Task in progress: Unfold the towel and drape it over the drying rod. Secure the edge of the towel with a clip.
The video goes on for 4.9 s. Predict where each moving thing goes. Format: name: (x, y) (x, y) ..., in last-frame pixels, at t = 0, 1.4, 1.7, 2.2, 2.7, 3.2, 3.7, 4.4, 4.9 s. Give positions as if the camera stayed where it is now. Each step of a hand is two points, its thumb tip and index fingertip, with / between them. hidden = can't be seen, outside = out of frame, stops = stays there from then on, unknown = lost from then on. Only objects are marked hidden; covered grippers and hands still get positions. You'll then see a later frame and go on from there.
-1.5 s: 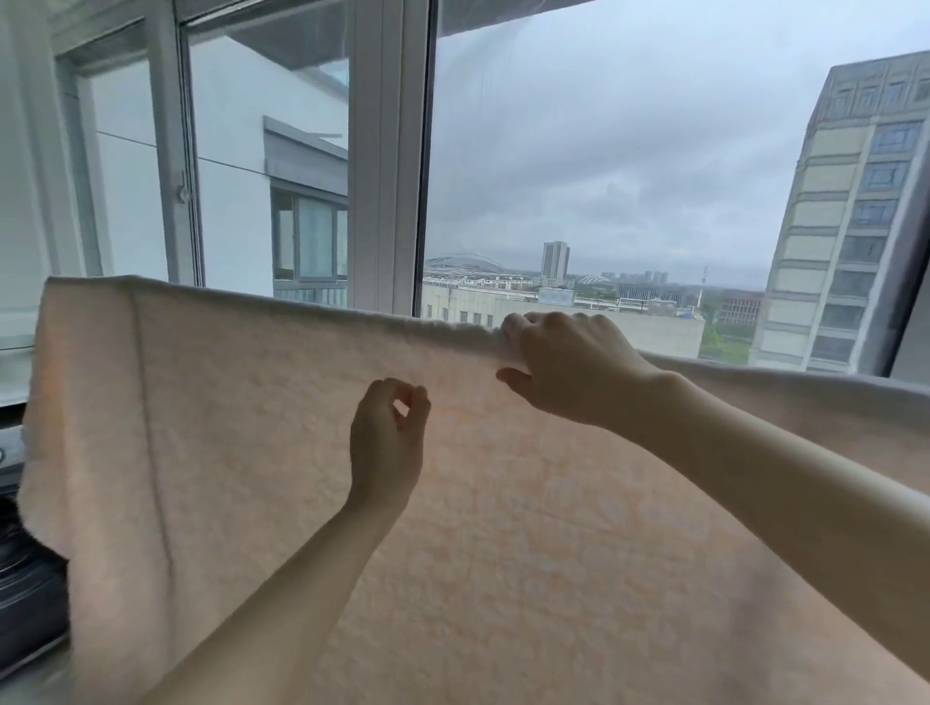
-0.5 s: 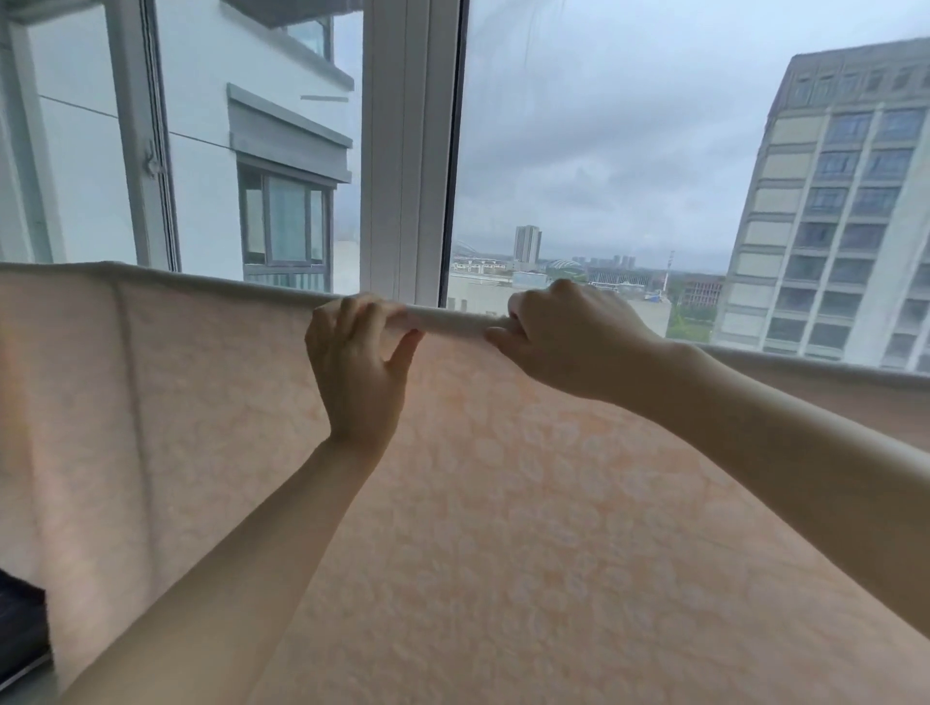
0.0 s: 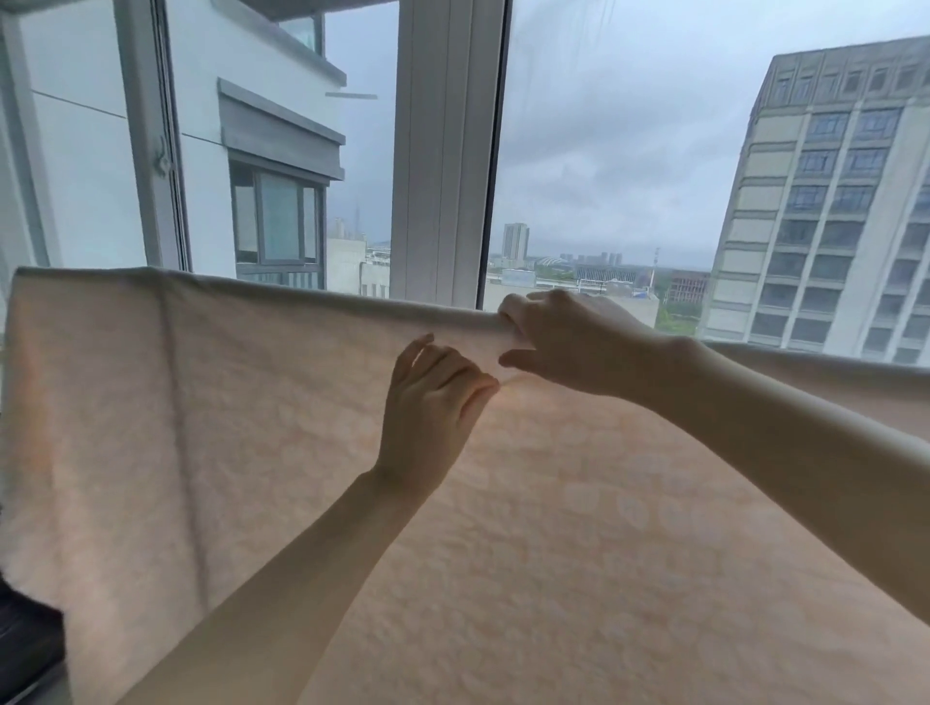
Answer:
peach patterned towel: (538, 509) (272, 400) (231, 392) (135, 387) (127, 387) (78, 389) (392, 504) stops
left hand: (495, 384)/(486, 380) (157, 272)/(174, 270) (109, 279)/(124, 272) (46, 270)/(56, 269) (34, 260)/(43, 267) outside outside outside outside
right hand: (497, 352)/(515, 323) (181, 281)/(206, 274) (134, 294)/(144, 257) (98, 258)/(112, 269) (72, 265)/(104, 274) (6, 277)/(24, 263) outside outside outside

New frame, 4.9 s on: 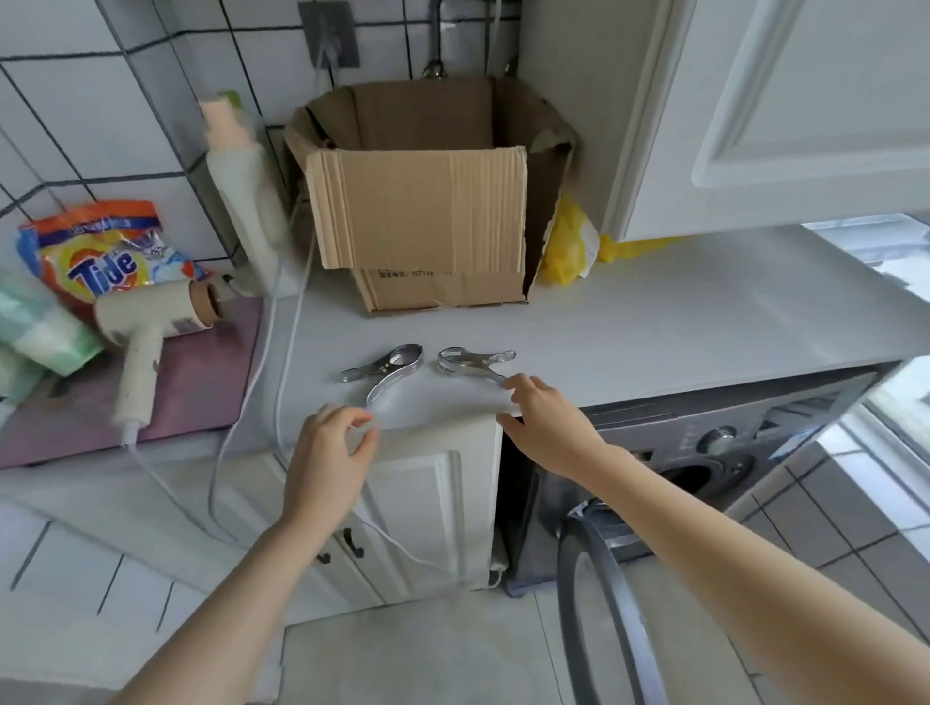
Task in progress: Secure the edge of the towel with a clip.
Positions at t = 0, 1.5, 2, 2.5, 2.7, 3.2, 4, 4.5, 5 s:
metal clip: (387, 368) (425, 313) (607, 424) outside hidden hidden hidden hidden hidden
metal clip: (474, 362) (534, 344) (728, 517) outside hidden hidden hidden hidden hidden
left hand: (370, 436)/(373, 424) (423, 339)/(386, 295) (608, 470)/(587, 388) outside unknown
right hand: (502, 411)/(506, 382) (538, 371)/(565, 334) (710, 543)/(793, 506) outside unknown

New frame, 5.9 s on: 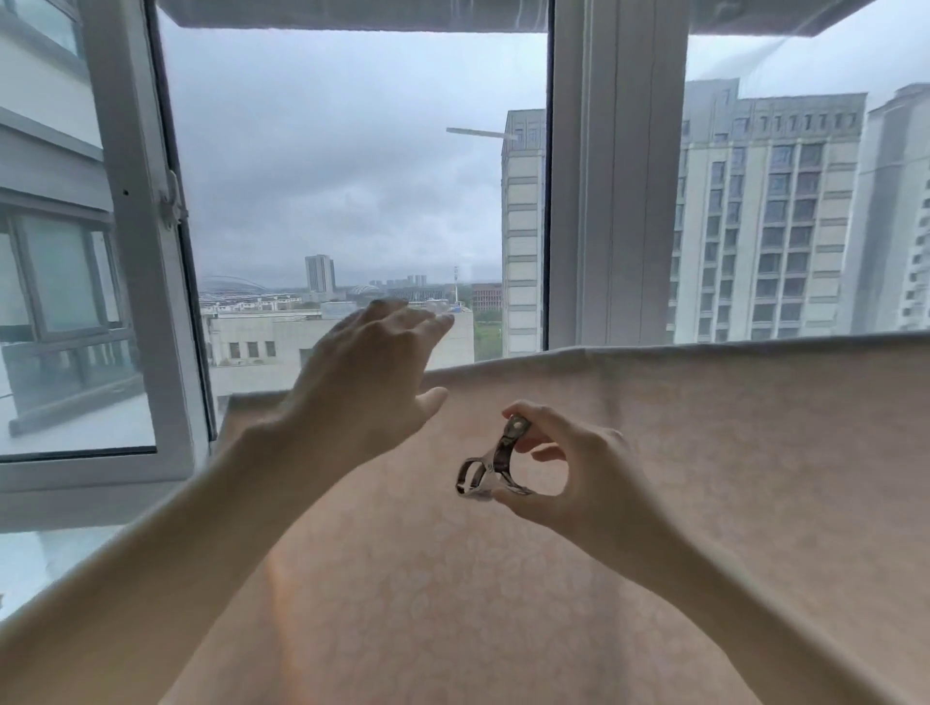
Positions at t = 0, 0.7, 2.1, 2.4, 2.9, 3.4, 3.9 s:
peach patterned towel: (581, 552) (702, 573) (816, 515) (811, 505) (830, 500) (861, 505) (864, 492)
metal clip: (491, 465) (705, 467) outside outside outside outside outside
left hand: (453, 385)/(454, 297) (623, 374)/(607, 333) outside outside outside outside outside
right hand: (483, 497)/(495, 410) (690, 490)/(710, 417) outside outside outside outside outside

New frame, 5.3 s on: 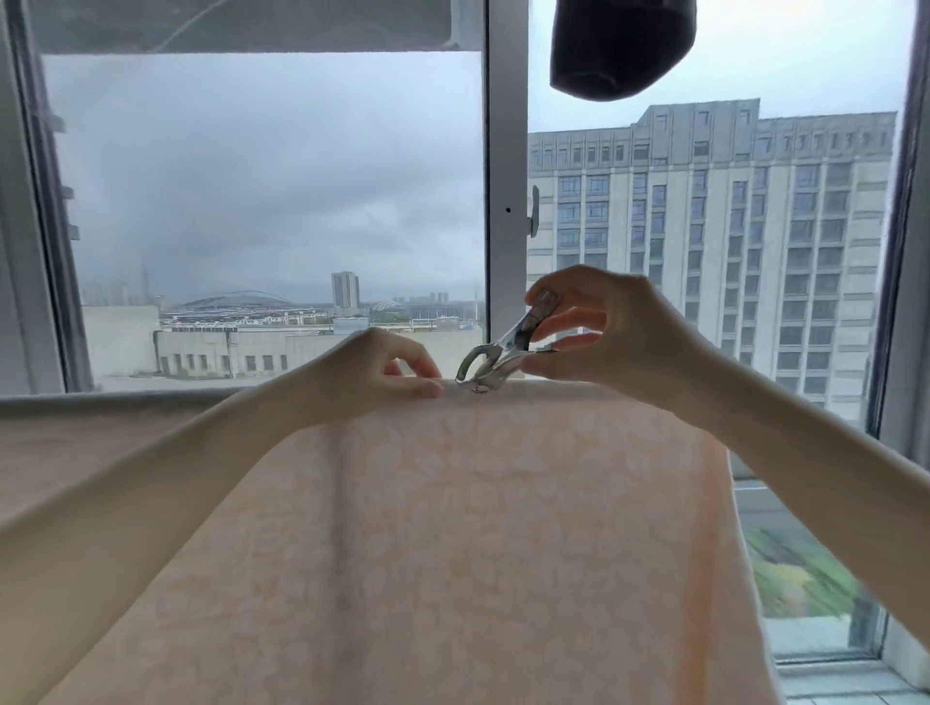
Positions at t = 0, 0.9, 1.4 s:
peach patterned towel: (392, 552) (382, 564) (370, 587)
metal clip: (504, 353) (497, 375) (501, 379)
left hand: (445, 387)/(442, 387) (428, 413)/(432, 396) (408, 421)/(418, 374)
right hand: (516, 370)/(523, 306) (494, 394)/(493, 318) (498, 394)/(499, 285)

